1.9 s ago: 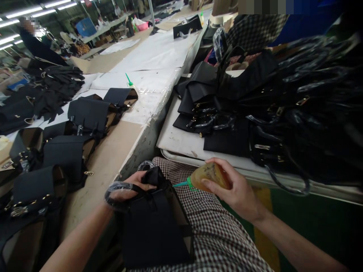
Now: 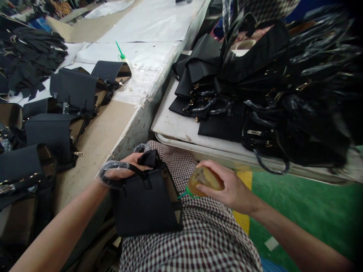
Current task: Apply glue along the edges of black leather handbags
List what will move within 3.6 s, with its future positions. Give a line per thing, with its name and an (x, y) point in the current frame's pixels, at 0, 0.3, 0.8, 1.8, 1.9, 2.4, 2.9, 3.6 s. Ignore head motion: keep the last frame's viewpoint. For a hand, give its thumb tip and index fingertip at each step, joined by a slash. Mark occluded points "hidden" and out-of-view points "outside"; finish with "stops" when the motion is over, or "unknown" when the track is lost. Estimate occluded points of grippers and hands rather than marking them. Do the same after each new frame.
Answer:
amber glue bottle with green nozzle: (204, 181) (205, 182) (211, 168) (202, 173) (200, 173) (203, 176) (202, 185) (205, 183)
small black handbag with wrapped handles: (145, 201) (144, 200) (146, 186) (147, 198) (147, 199) (146, 205) (147, 201) (150, 199)
left hand: (155, 170)/(158, 167) (153, 170)/(156, 166) (142, 188)/(147, 186) (136, 214)/(146, 205) (136, 218)/(149, 207) (143, 225)/(155, 217) (136, 224)/(152, 213) (130, 220)/(146, 211)
right hand: (199, 185)/(198, 168) (200, 183)/(199, 172) (209, 167)/(212, 157) (200, 170)/(201, 163) (198, 172)/(200, 163) (200, 170)/(201, 167) (199, 179)/(199, 179) (202, 180)/(204, 173)

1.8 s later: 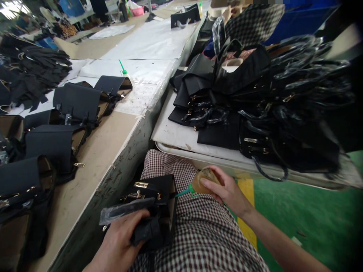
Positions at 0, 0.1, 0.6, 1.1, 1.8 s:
amber glue bottle with green nozzle: (204, 181) (203, 182) (205, 185) (205, 194) (208, 192)
small black handbag with wrapped handles: (150, 209) (151, 211) (150, 217) (151, 213) (153, 211)
left hand: (140, 228)/(150, 218) (140, 233)/(153, 220) (147, 241)/(160, 230) (139, 240)/(156, 227) (133, 235)/(150, 224)
right hand: (203, 178)/(203, 172) (200, 181)/(201, 172) (202, 179)/(202, 176) (202, 188)/(202, 188) (205, 189)/(206, 182)

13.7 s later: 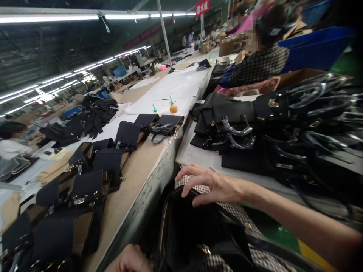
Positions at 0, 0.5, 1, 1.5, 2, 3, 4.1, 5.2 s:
open black leather handbag with gold hardware: (199, 234) (169, 236) (173, 235) (171, 236) (169, 238) (168, 238) (204, 235) (204, 231)
left hand: outside (126, 252)/(133, 264) (153, 245)/(143, 234) (146, 229)/(147, 231) (147, 221)/(149, 225) (159, 211)/(155, 220) (177, 211)/(183, 200) (187, 211)/(194, 204)
right hand: (196, 206)/(187, 198) (170, 199)/(174, 199) (167, 197)/(168, 198) (166, 196)/(168, 197) (166, 197)/(168, 198) (168, 200)/(170, 201) (229, 230)/(218, 198) (231, 214)/(225, 210)

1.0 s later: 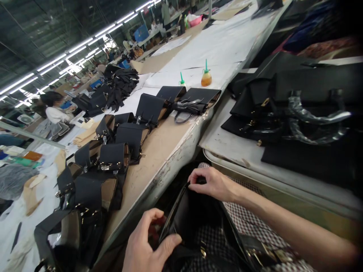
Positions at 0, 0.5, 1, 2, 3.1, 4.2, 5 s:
open black leather handbag with gold hardware: (199, 230) (196, 231) (192, 230) (192, 231) (242, 246) (243, 240) (240, 247)
left hand: (175, 235)/(163, 218) (168, 217)/(168, 218) (168, 206)/(169, 209) (182, 200)/(177, 207) (206, 208)/(213, 196) (218, 210)/(228, 202) (216, 211)/(222, 208)
right hand: (192, 187)/(193, 188) (190, 185)/(193, 187) (191, 186)/(193, 188) (194, 191)/(195, 192) (290, 257)/(268, 205) (293, 235)/(283, 227) (288, 249)/(277, 247)

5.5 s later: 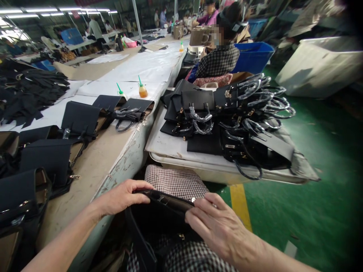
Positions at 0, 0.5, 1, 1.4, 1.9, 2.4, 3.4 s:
open black leather handbag with gold hardware: (166, 225) (166, 220) (169, 217) (171, 218) (171, 220) (173, 217) (177, 222)
left hand: (149, 201)/(159, 193) (147, 201)/(155, 193) (158, 194)/(163, 190) (160, 191)/(163, 192) (161, 195)/(161, 196) (149, 192)/(150, 196) (151, 208)/(138, 177)
right hand: (195, 218)/(189, 221) (189, 198)/(185, 193) (188, 192)/(186, 197) (189, 192)/(183, 196) (165, 196)/(178, 199) (190, 202)/(177, 204) (147, 196)/(145, 195)

